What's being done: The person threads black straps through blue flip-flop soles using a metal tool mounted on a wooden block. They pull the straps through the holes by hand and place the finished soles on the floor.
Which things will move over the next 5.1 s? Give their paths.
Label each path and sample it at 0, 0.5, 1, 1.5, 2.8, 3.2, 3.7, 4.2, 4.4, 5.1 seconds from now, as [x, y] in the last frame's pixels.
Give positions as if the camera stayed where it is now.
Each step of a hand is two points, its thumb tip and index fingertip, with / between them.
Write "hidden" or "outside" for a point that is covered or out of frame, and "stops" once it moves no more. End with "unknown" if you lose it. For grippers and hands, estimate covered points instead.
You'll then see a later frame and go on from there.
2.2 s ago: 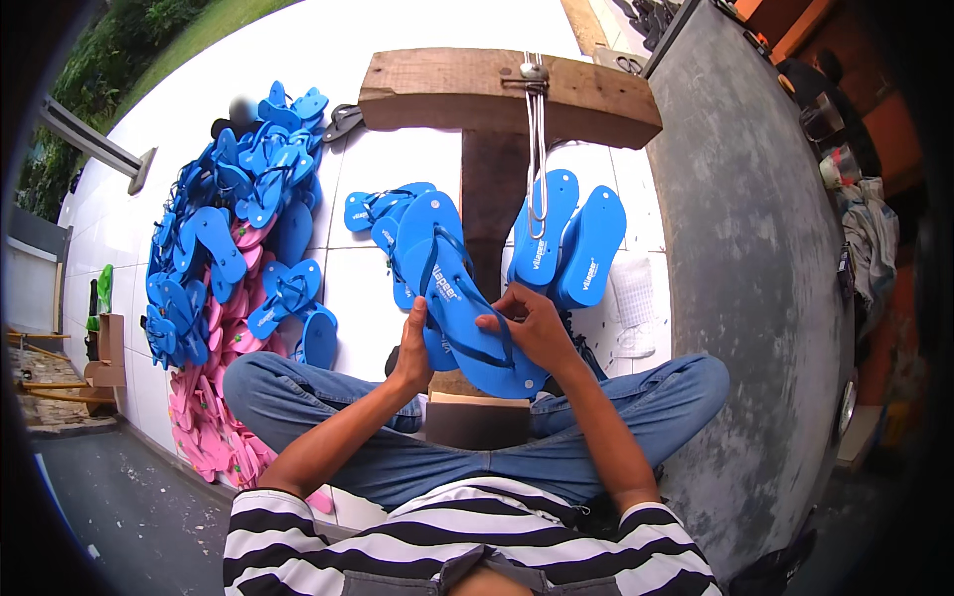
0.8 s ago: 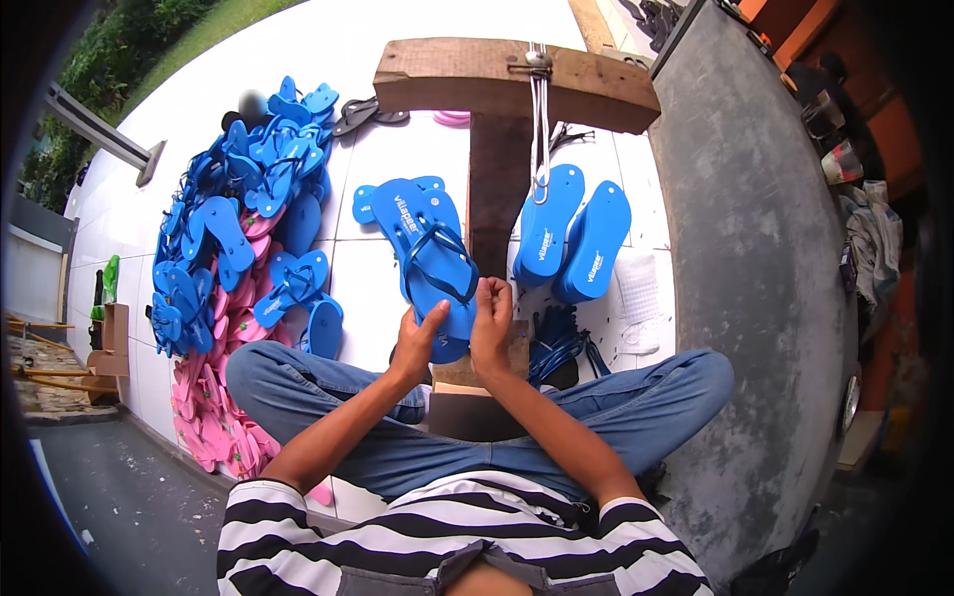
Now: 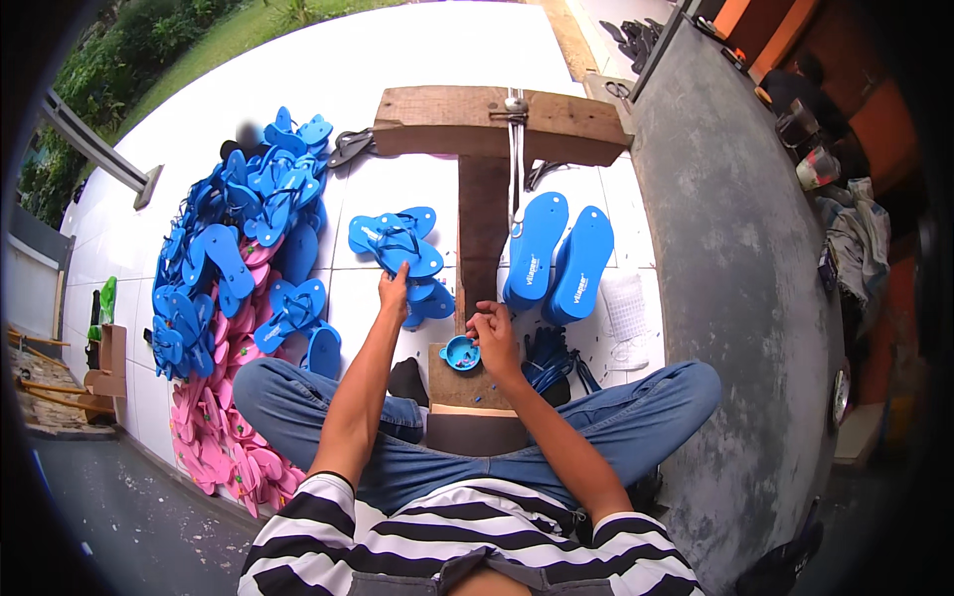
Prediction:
blue flip-flop sole: [535, 247] [545, 241] [550, 240] [507, 324] [486, 139] stops
blue flip-flop sole: [583, 262] [583, 262] [583, 262] [583, 262] [583, 262] [592, 256] [526, 294] [538, 252] [533, 269] [516, 168]
left hand: [405, 262]/[398, 263] [422, 273]/[413, 263] [491, 295]/[483, 275] [504, 345]/[509, 311] [461, 184]/[434, 140] [515, 304]/[501, 272] [501, 311]/[510, 275] [515, 265]/[502, 220] [508, 288]/[505, 239] [489, 176]/[451, 148]
right hand: [476, 315]/[477, 307] [531, 269]/[557, 257] [525, 273]/[572, 259] [503, 366]/[552, 316] [567, 212]/[591, 204] [566, 290]/[610, 273] [532, 320]/[571, 289] [551, 269]/[589, 229] [549, 287]/[579, 253] [529, 194]/[584, 173]

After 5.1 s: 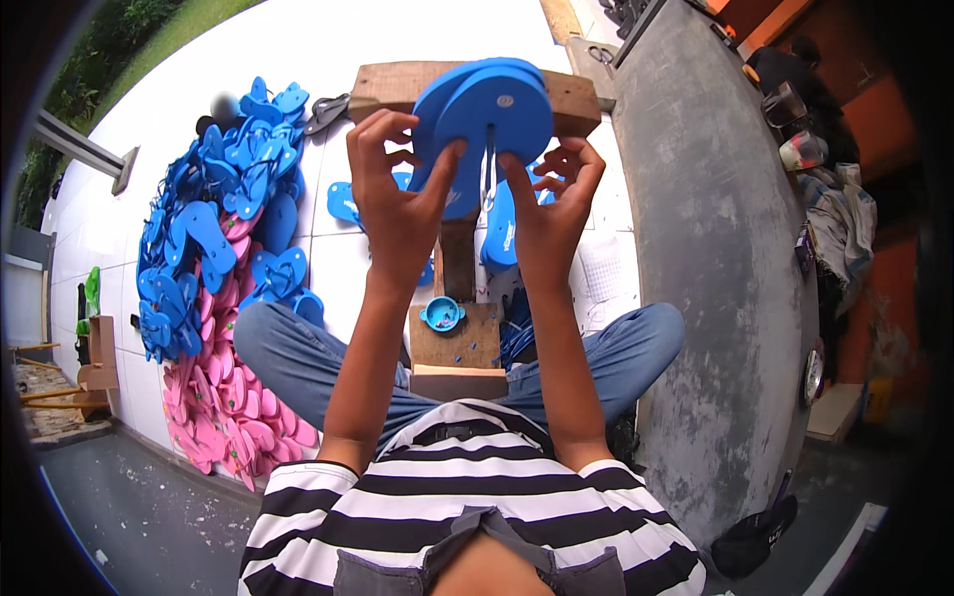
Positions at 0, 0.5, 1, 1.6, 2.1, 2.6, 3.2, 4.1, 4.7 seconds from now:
dark blue flip-flop strap: hidden hidden hidden hidden hidden [534, 329] [479, 319] [558, 335] [476, 304]
left hand: [457, 148]/[418, 123] [449, 216]/[435, 199] [485, 317]/[484, 309] [495, 332]/[501, 319] [495, 338]/[499, 328] [498, 317]/[499, 302] [466, 327]/[458, 314] [429, 353]/[433, 352] [487, 316]/[492, 304]
right hand: [497, 164]/[552, 141] [477, 278]/[485, 266] [508, 338]/[525, 330] [548, 318]/[554, 318] [548, 331]/[552, 325] [543, 333]/[550, 320] [488, 320]/[488, 310] [555, 297]/[537, 304] [473, 277]/[476, 272]

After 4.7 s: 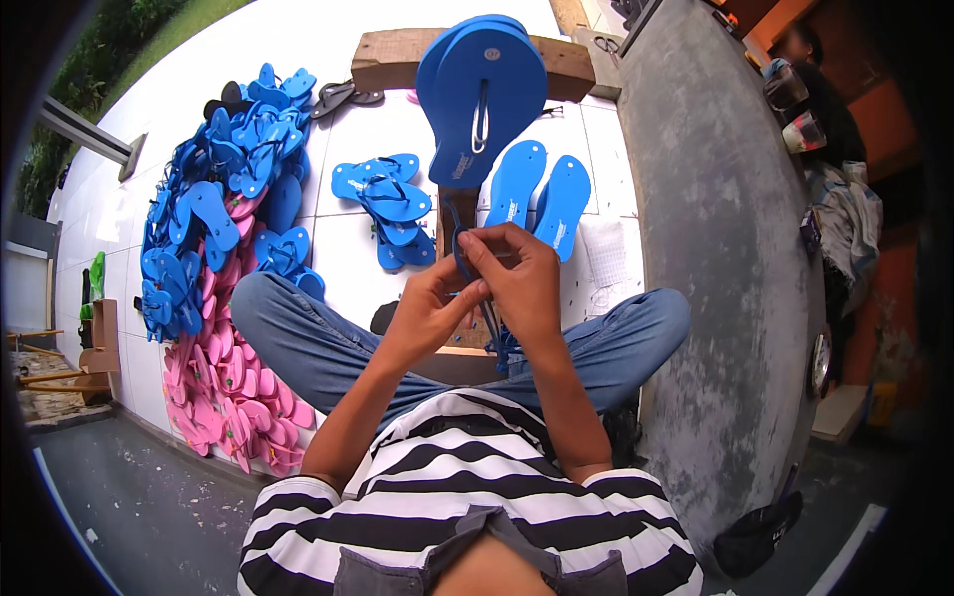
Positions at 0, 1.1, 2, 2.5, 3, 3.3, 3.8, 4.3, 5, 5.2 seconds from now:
blue flip-flop sole: [483, 104] [483, 104] [483, 104] [487, 98] [494, 107] [489, 105] [491, 105] [482, 112] [484, 137] [485, 172]
dark blue flip-flop strap: [471, 271] [440, 225] [503, 169] [493, 147] [499, 148] [494, 149] [494, 157] [490, 149] [472, 233] [468, 254]
left hand: [482, 283]/[488, 273] [432, 202]/[453, 197] [440, 124]/[442, 82] [474, 75]/[474, 34] [495, 81]/[480, 54] [493, 80]/[490, 47] [491, 81]/[480, 47] [471, 86]/[465, 56] [479, 123]/[480, 84] [482, 174]/[478, 137]
right hand: [467, 242]/[471, 239] [468, 249]/[457, 258] [501, 176]/[506, 162] [505, 154]/[504, 139] [505, 166]/[510, 161] [507, 167]/[505, 152] [510, 177]/[506, 153] [510, 171]/[502, 147] [486, 118]/[491, 82] [494, 166]/[502, 140]

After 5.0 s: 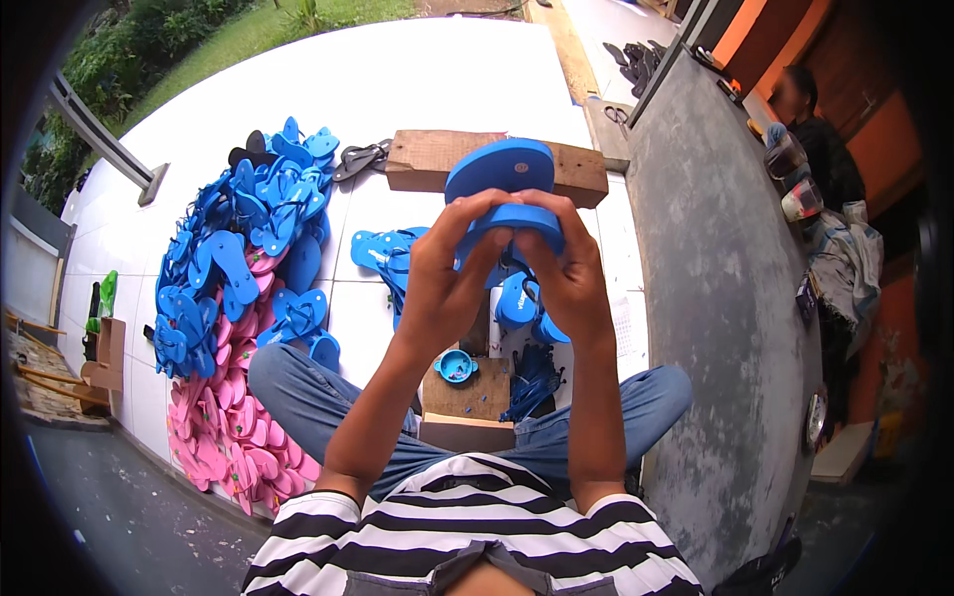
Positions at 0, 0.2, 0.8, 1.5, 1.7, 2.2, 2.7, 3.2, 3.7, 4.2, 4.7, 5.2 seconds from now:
blue flip-flop sole: [507, 238] [508, 279] [504, 337] [553, 319] [519, 328] [532, 301] [524, 200] [525, 206] [525, 206] [525, 206] [525, 206] [525, 198]
dark blue flip-flop strap: [494, 329] [489, 347] [475, 395] [510, 340] [513, 329] [519, 303] [524, 277] [496, 334] [510, 305] [507, 321] [508, 318] [514, 323]
left hand: [506, 235]/[508, 198] [508, 287]/[505, 251] [492, 348]/[485, 317] [469, 340]/[460, 299] [496, 347]/[490, 313] [498, 309]/[494, 277] [477, 219]/[459, 208] [497, 337]/[498, 329] [436, 342]/[431, 333] [505, 334]/[513, 341] [447, 233]/[454, 231] [510, 184]/[519, 138]
right hand: [512, 232]/[517, 195] [519, 280]/[526, 253] [486, 361]/[495, 360] [535, 336]/[551, 305] [495, 334]/[527, 305] [502, 321]/[542, 277] [522, 242]/[613, 220] [495, 369]/[495, 356] [576, 355]/[581, 349] [518, 341]/[505, 314] [534, 281]/[531, 278] [500, 283]/[511, 287]

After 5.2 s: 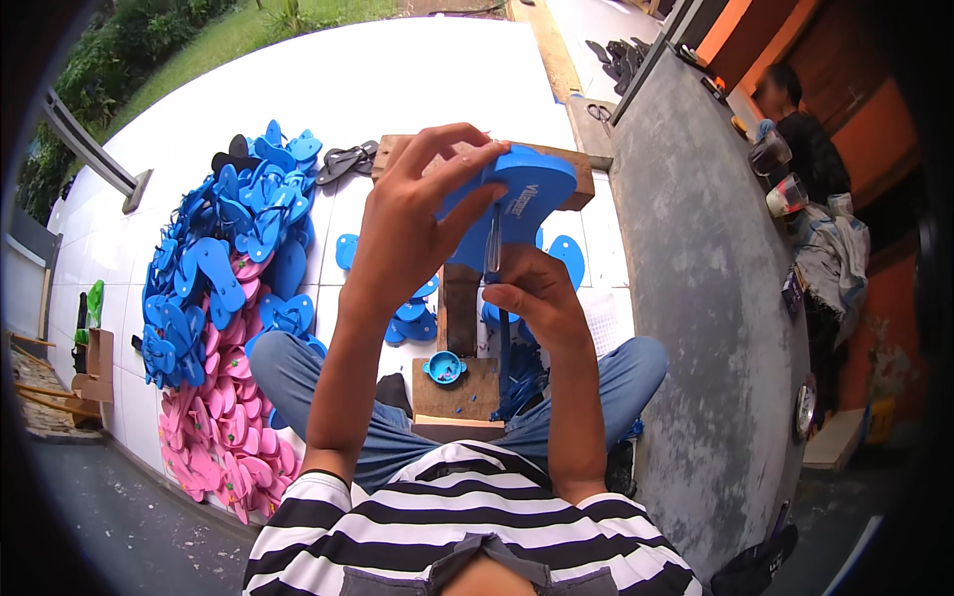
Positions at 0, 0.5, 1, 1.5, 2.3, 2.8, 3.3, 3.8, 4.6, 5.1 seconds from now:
blue flip-flop sole: [510, 201] [504, 224] [513, 230] [503, 301] [519, 325] [517, 233] [511, 235] [513, 259] [466, 338] [461, 323]
dark blue flip-flop strap: [502, 328] [525, 332] [485, 321] [461, 396] [473, 388] [499, 309] [501, 334] [505, 339] [444, 376] [463, 413]
left hand: [496, 189]/[504, 143] [493, 216]/[475, 191] [511, 206]/[519, 213] [513, 288]/[503, 272] [525, 300]/[519, 276] [507, 215]/[518, 195] [513, 212]/[518, 193] [511, 247]/[515, 236] [458, 312]/[463, 305] [444, 325]/[443, 297]
right hand: [488, 288]/[498, 292] [499, 267]/[504, 263] [506, 247]/[513, 182] [484, 298]/[499, 251] [493, 310]/[511, 261] [515, 252]/[565, 216] [509, 266]/[516, 276] [531, 266]/[561, 249] [460, 355]/[477, 347] [471, 357]/[479, 336]

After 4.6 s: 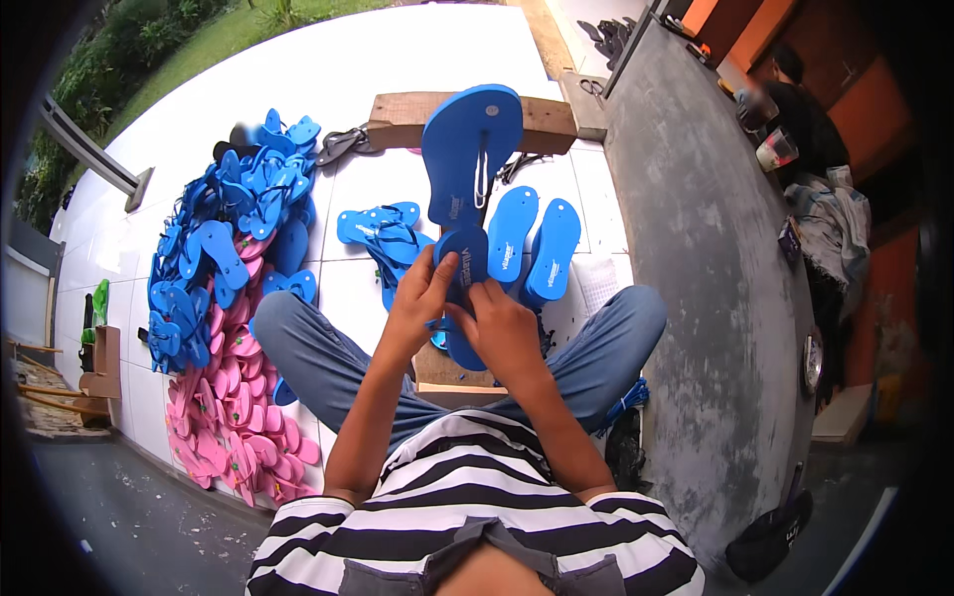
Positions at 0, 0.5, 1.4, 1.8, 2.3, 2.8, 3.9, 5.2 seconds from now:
blue flip-flop sole: [465, 294] [458, 274] [472, 196] [467, 163] [467, 163] [467, 163] [467, 163] [469, 181]
dark blue flip-flop strap: [443, 328] [460, 358] [432, 288] [466, 235] [455, 220] [455, 220] [460, 225] [472, 221]
left hand: [454, 261]/[460, 258] [440, 269]/[439, 243] [478, 189]/[434, 140] [449, 266]/[445, 241] [455, 319]/[476, 298] [467, 312]/[479, 293] [419, 176]/[409, 150] [467, 152]/[460, 132]
right hand: [458, 306]/[475, 297] [467, 300]/[475, 280] [486, 217]/[508, 211] [440, 278]/[465, 261] [434, 353]/[425, 328] [474, 335]/[464, 332] [485, 228]/[469, 249] [497, 187]/[502, 153]

